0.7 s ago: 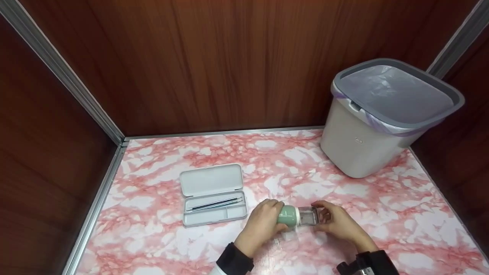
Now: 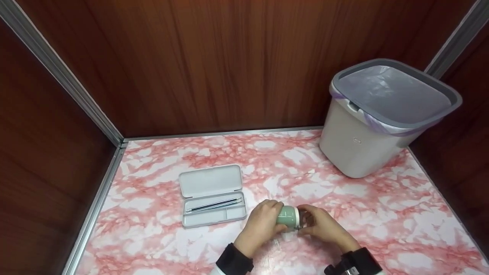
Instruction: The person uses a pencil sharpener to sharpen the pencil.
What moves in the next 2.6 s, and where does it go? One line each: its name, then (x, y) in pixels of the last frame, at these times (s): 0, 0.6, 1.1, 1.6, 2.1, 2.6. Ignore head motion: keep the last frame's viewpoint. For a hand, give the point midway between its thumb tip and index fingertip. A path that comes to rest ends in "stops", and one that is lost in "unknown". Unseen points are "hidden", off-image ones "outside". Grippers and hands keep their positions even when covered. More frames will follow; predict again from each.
green pencil sharpener: (286, 218) (286, 217) (286, 218) (286, 217) (286, 203) (284, 185)
left hand: (289, 214) (289, 214) (289, 213) (288, 214) (286, 200) (285, 182)
right hand: (300, 219) (295, 217) (292, 216) (290, 215) (290, 201) (289, 183)

